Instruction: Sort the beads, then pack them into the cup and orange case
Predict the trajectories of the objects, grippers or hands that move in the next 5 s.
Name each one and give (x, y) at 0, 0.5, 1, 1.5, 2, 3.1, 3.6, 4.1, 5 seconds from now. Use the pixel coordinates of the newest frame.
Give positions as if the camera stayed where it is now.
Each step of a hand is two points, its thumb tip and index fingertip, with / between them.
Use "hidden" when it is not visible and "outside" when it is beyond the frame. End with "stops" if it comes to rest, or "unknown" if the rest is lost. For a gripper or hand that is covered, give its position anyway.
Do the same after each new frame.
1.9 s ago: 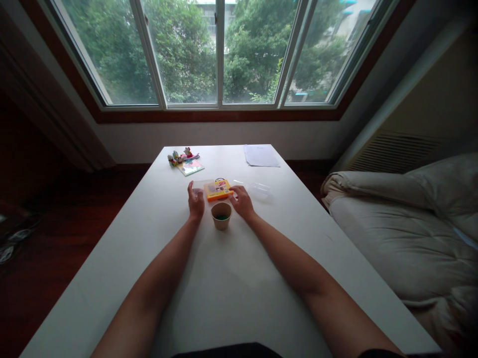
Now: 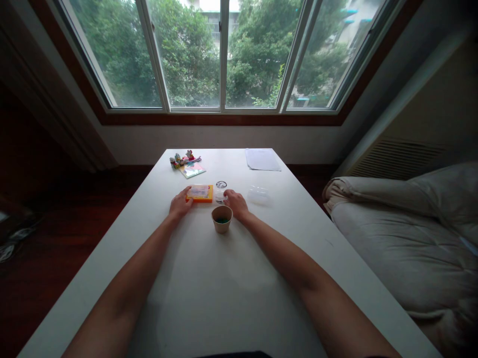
orange plastic case: (200, 194) (172, 193) (169, 191) (160, 186) stops
small clear bead box: (220, 196) (193, 199) (192, 199) (192, 198) (186, 198) hidden hidden hidden hidden
clear plastic box: (258, 195) (258, 195) (254, 193) (226, 196) (200, 196) (198, 193) (198, 193) (198, 193) hidden
brown paper cup: (222, 219) (222, 219) (222, 219) (222, 219) (222, 219) (213, 218) (200, 212) (226, 192) (205, 189)
left hand: (192, 200)/(192, 187) (165, 201)/(161, 188) (170, 200)/(168, 187) (189, 200)/(192, 194) (184, 197)/(186, 191) (181, 202)/(184, 190) (186, 210)/(191, 197) (211, 217)/(215, 201) (192, 200)/(195, 190)
right hand: (226, 201)/(224, 197) (202, 202)/(196, 192) (255, 197)/(257, 187) (234, 201)/(232, 192) (209, 201)/(209, 191) (216, 230)/(211, 210) (201, 224)/(199, 202) (222, 198)/(228, 188) (205, 196)/(210, 188)

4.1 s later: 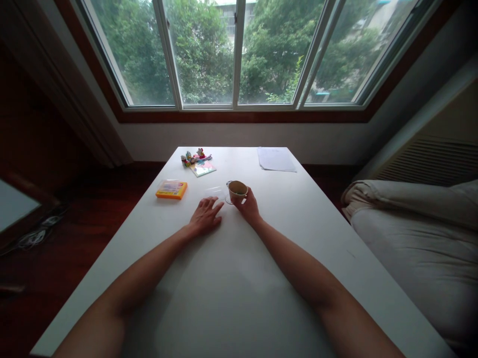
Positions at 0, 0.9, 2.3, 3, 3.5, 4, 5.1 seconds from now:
brown paper cup: (238, 193) (215, 188) (208, 187) (206, 187) stops
left hand: (221, 217)/(225, 202) (202, 199)/(206, 189) (189, 201)/(190, 193) (185, 198)/(189, 191) (181, 199)/(187, 190) (194, 207)/(201, 200) unknown
right hand: (233, 199)/(240, 189) (216, 196)/(221, 187) (210, 195)/(216, 182) (205, 195)/(209, 184) (204, 198)/(206, 184) (224, 209)/(222, 196) (237, 227)/(239, 210)

